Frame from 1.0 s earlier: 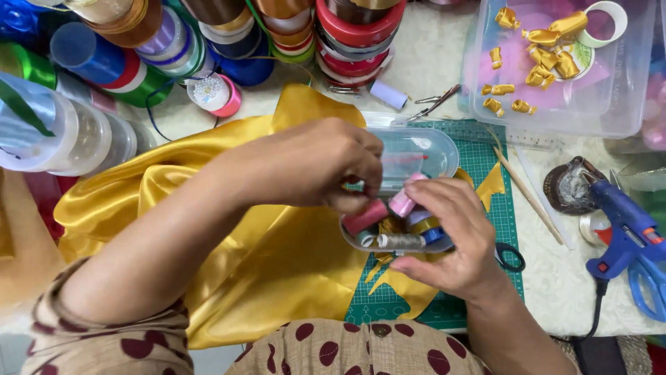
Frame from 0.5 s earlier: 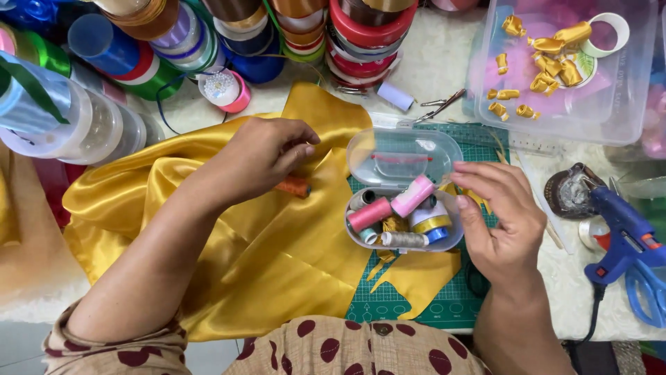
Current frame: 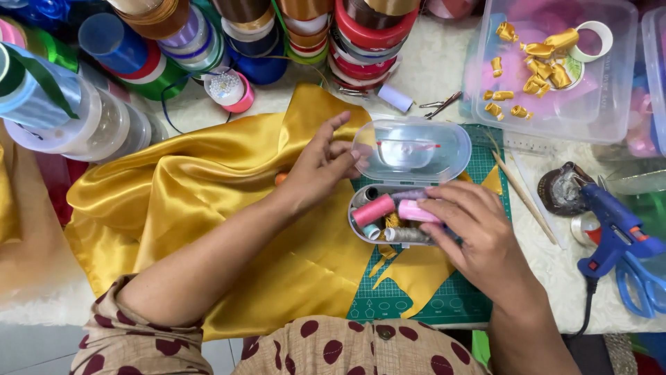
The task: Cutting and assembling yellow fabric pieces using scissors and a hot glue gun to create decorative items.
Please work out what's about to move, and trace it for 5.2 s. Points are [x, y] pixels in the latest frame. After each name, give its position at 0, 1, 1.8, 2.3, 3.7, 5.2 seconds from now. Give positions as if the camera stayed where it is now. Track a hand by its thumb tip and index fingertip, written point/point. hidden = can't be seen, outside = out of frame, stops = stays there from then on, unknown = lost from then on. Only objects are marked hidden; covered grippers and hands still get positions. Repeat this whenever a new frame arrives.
clear plastic sewing box with red handle: [408, 196] [408, 217] [469, 56] [436, 33] [437, 45] [437, 45]
left hand: [357, 151]/[349, 115] [368, 244]/[378, 221] [353, 129]/[352, 86] [301, 183]/[308, 150] [254, 234]/[197, 206] [397, 223]/[410, 172]
right hand: [421, 225]/[421, 202] [424, 252]/[438, 214] [453, 83]/[504, 41] [403, 56]/[449, 23] outside [531, 183]/[525, 192]

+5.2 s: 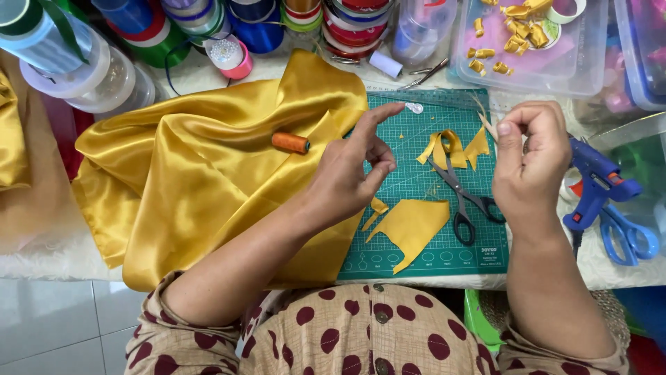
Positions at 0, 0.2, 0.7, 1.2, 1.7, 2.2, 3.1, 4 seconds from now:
orange thread spool: [290, 143] [290, 143] [290, 143] [290, 143] [301, 124] [422, 69] [383, 104] [348, 152]
sewing needle with thread: [496, 127] [430, 136] [439, 143] [307, 60] [287, 9] [382, 41] [377, 31] [392, 44]
left hand: [387, 165]/[398, 107] [389, 168]/[403, 109] [378, 166]/[406, 114] [301, 64]/[304, 59] [280, 13]/[278, 7] [382, 48]/[381, 47] [376, 26]/[375, 25] [392, 42]/[392, 38]
right hand: [510, 118]/[505, 130] [442, 144]/[432, 130] [453, 139]/[450, 145] [401, 114]/[425, 130] [301, 138]/[295, 111] [417, 73]/[425, 57] [387, 116]/[380, 97] [379, 114]/[374, 113]

